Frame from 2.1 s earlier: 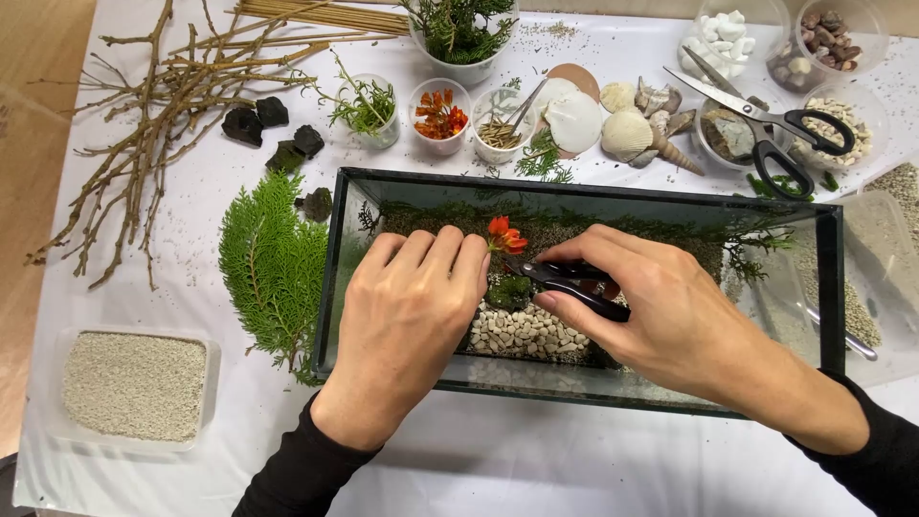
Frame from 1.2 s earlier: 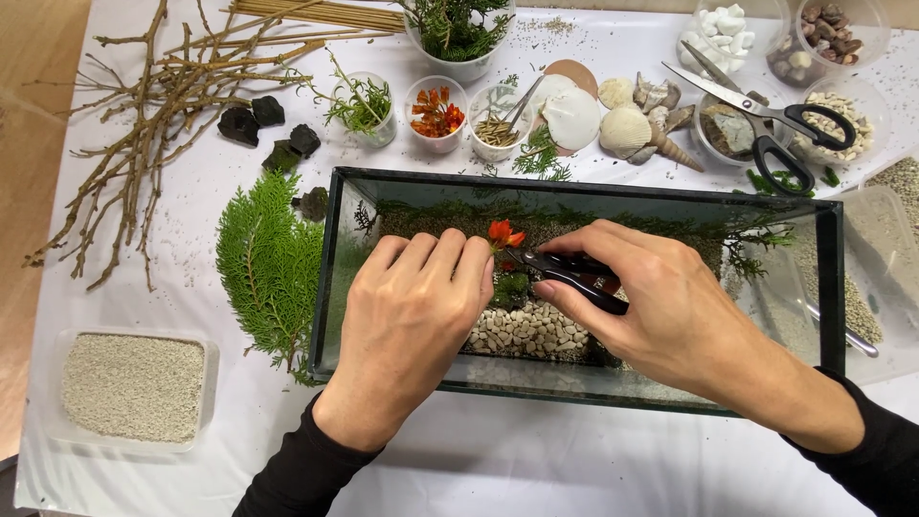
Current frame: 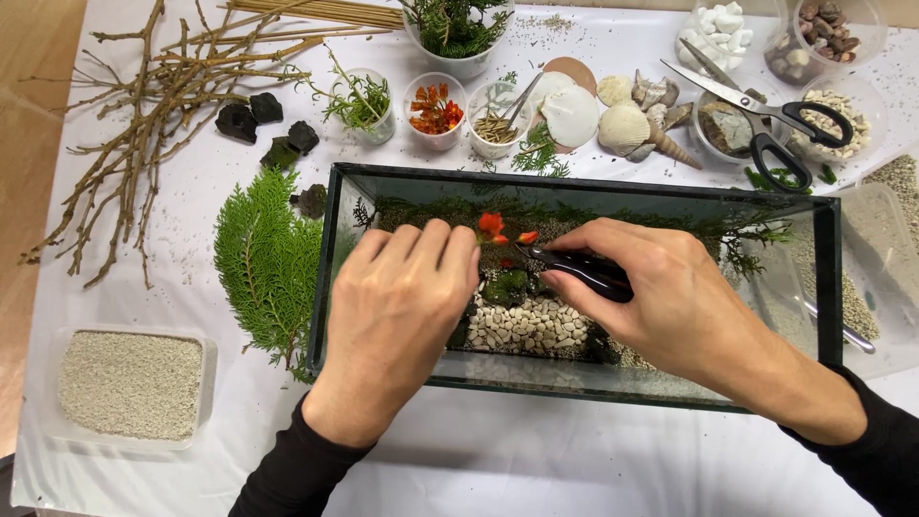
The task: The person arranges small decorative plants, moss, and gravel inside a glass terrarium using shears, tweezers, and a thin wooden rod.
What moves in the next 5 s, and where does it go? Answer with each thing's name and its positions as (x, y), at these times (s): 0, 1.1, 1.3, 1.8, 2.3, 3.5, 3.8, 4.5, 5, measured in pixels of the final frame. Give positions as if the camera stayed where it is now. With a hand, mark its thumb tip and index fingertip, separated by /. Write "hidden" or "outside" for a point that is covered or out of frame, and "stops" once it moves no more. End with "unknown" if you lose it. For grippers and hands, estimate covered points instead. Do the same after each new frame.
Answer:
orange flower sprig: (491, 227) (489, 226) (496, 224) (502, 225) (509, 229) (478, 217) (480, 219) (496, 229) (499, 227)
left hand: (474, 237)/(451, 270) (472, 236)/(448, 266) (474, 235)/(451, 269) (482, 236)/(454, 268) (488, 237)/(459, 272) (456, 228)/(432, 252) (463, 226)/(432, 255) (478, 234)/(450, 269) (484, 233)/(455, 269)

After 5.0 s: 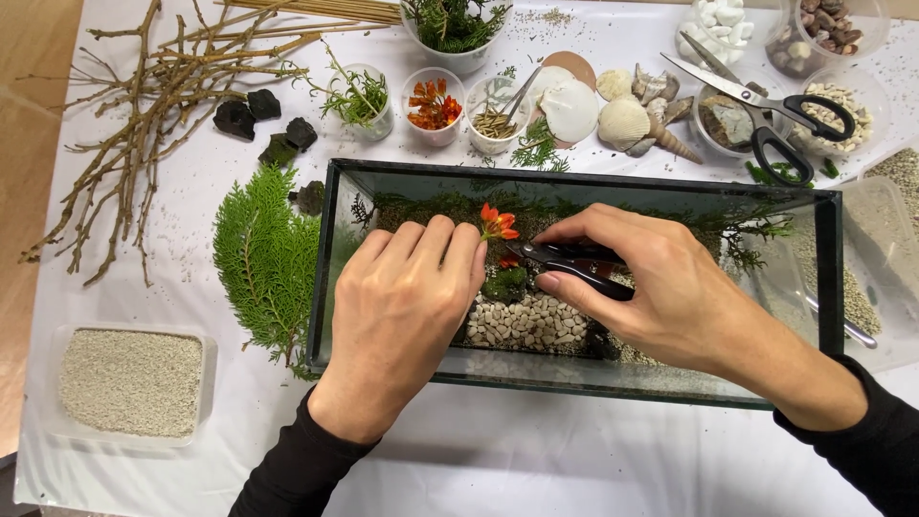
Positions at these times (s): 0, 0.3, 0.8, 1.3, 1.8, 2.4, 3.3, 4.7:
orange flower sprig: (497, 224) (499, 225) (500, 226) (501, 225) (490, 222) (487, 220) (500, 224) (516, 235)
right hand: (542, 283)/(542, 241) (540, 282)/(539, 243) (545, 275)/(537, 249) (545, 274)/(543, 254) (548, 273)/(549, 254) (542, 277)/(546, 248) (550, 280)/(544, 241) (557, 266)/(549, 234)

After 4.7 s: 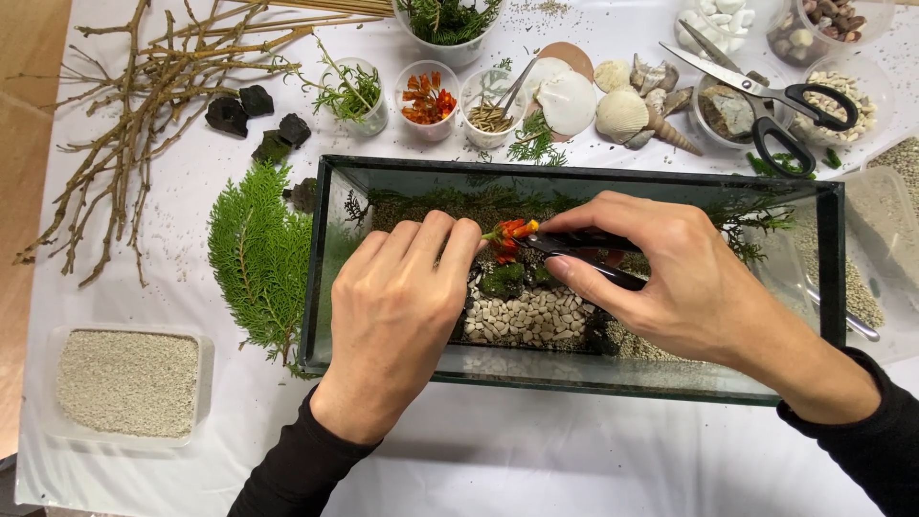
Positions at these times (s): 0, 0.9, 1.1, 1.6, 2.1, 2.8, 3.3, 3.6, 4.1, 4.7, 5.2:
black-handled cutting shears: (582, 253) (584, 260) (583, 262) (587, 261) (584, 259) (590, 256) (595, 255) (605, 237) (575, 217) (421, 50) (442, 30)
orange flower sprig: (511, 231) (511, 239) (512, 239) (509, 237) (508, 231) (502, 233) (494, 231) (508, 243) (520, 248) (437, 88) (436, 93)
left hand: (482, 224)/(456, 257) (483, 228)/(458, 258) (476, 226)/(456, 259) (470, 226)/(457, 256) (486, 234)/(456, 259) (470, 224)/(450, 255) (467, 226)/(443, 247) (488, 244)/(462, 261) (495, 238)/(472, 267) (483, 255)/(444, 253) (482, 255)/(443, 252)
right hand: (554, 263)/(545, 230) (552, 270)/(550, 242) (552, 270)/(549, 245) (555, 268)/(551, 243) (556, 262)/(552, 244) (557, 261)/(545, 240) (560, 255)/(552, 236) (563, 250)/(572, 214) (532, 251)/(531, 222) (449, 63)/(439, 40) (439, 62)/(451, 18)

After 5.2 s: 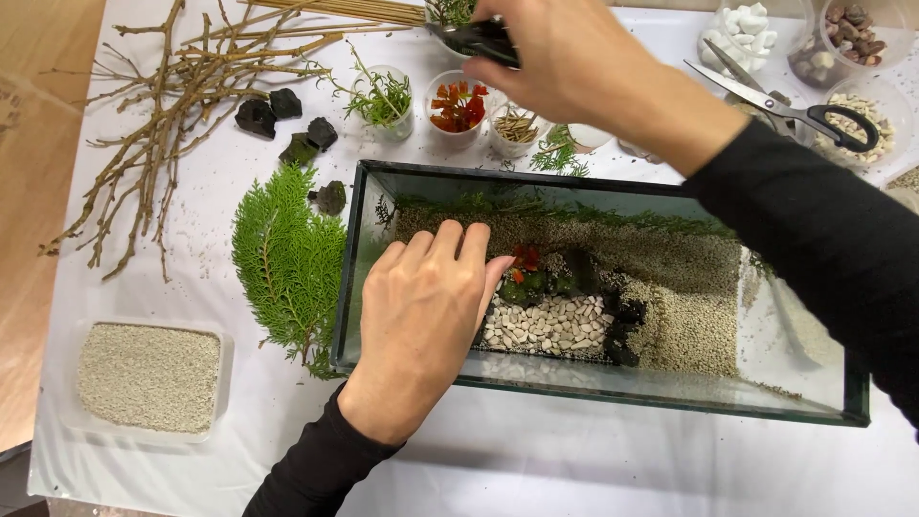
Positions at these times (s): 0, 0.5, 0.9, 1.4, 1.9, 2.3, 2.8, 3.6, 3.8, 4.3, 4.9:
black-handled cutting shears: (480, 40) (701, 72) (777, 104) (794, 105) (802, 107) stops
left hand: (509, 261)/(471, 257) (509, 259)/(471, 258) (510, 261)/(475, 256) (511, 262)/(477, 255) (504, 254)/(475, 255) (495, 250)/(473, 250) (494, 247)/(473, 255) (541, 270)/(495, 241) (529, 262)/(511, 232) (513, 257)/(509, 237) (485, 251)/(502, 248)
right hand: (472, 71)/(486, 29) (685, 107)/(698, 58) (752, 138)/(772, 84) (775, 131)/(777, 78) (631, 221)/(618, 197) (552, 253)/(557, 258) (539, 257)/(542, 271) (540, 252)/(538, 253) (537, 258)/(529, 256) (536, 261)/(526, 240) (538, 259)/(527, 247)

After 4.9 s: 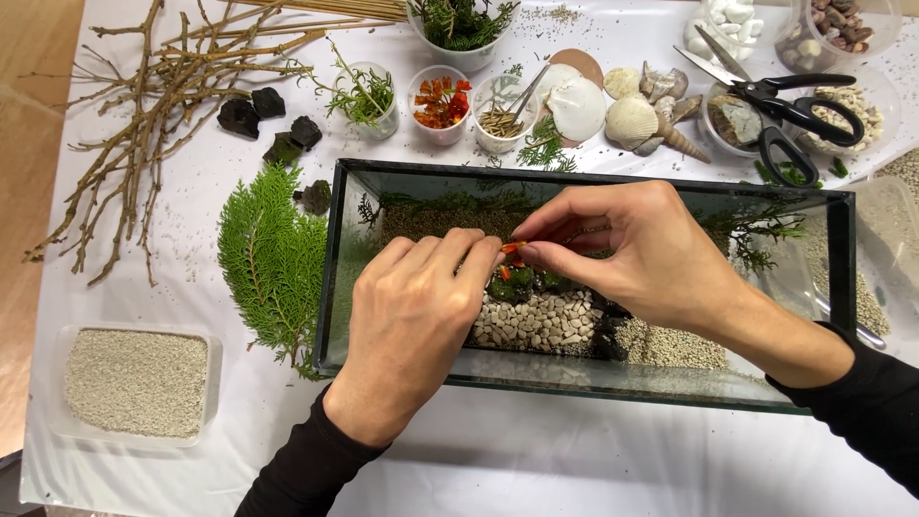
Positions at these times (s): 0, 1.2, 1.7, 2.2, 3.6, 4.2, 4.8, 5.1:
small orange flower bud: (513, 247) (516, 257) (511, 262) stops
left hand: (470, 248)/(487, 245) (473, 248)/(490, 242) (512, 262)/(494, 253) (499, 258)/(489, 268) (484, 257)/(490, 269) (488, 256)/(489, 262) (478, 258)/(491, 260) (479, 257)/(489, 265)
right hand: (522, 255)/(511, 243) (525, 256)/(519, 250) (523, 263)/(517, 258) (524, 265)/(520, 263) (526, 265)/(528, 274) (529, 260)/(526, 263) (523, 267)/(520, 271) (522, 269)/(522, 275)

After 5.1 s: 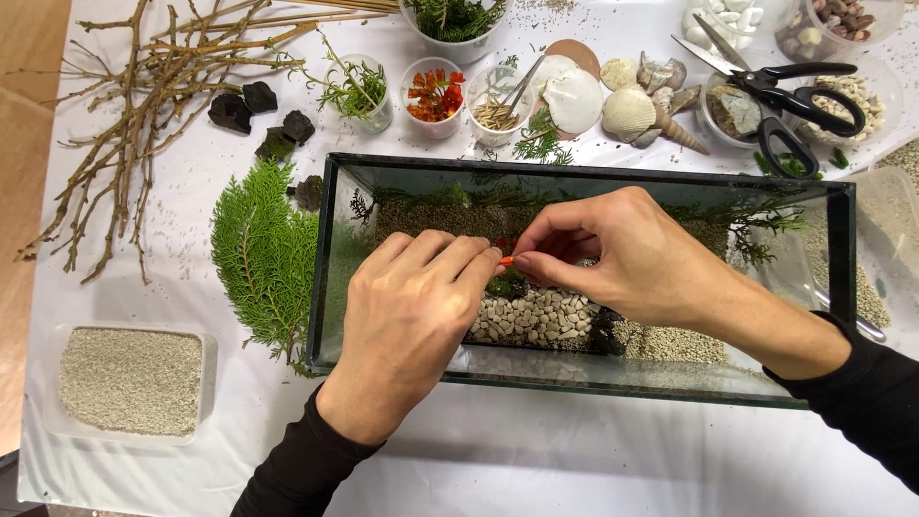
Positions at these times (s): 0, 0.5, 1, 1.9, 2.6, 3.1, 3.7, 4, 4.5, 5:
metal tweezers: (524, 82) (524, 82) (524, 82) (524, 82) (524, 82) (524, 82) (524, 82) (524, 82) (516, 92) (620, 150)
left hand: (475, 252)/(485, 260) (473, 262)/(487, 262) (464, 265)/(483, 257) (479, 253)/(476, 270) (458, 249)/(469, 268) (491, 256)/(470, 271) (464, 261)/(474, 260) (465, 257)/(473, 265) (428, 275)/(467, 275) (487, 250)/(476, 263)
right hand: (519, 263)/(519, 269) (523, 264)/(524, 267) (536, 238)/(529, 232) (477, 54)/(452, 71) (525, 246)/(507, 216) (504, 272)/(500, 259) (523, 246)/(518, 216) (547, 81)/(537, 51) (526, 74)/(520, 73) (624, 153)/(613, 121)

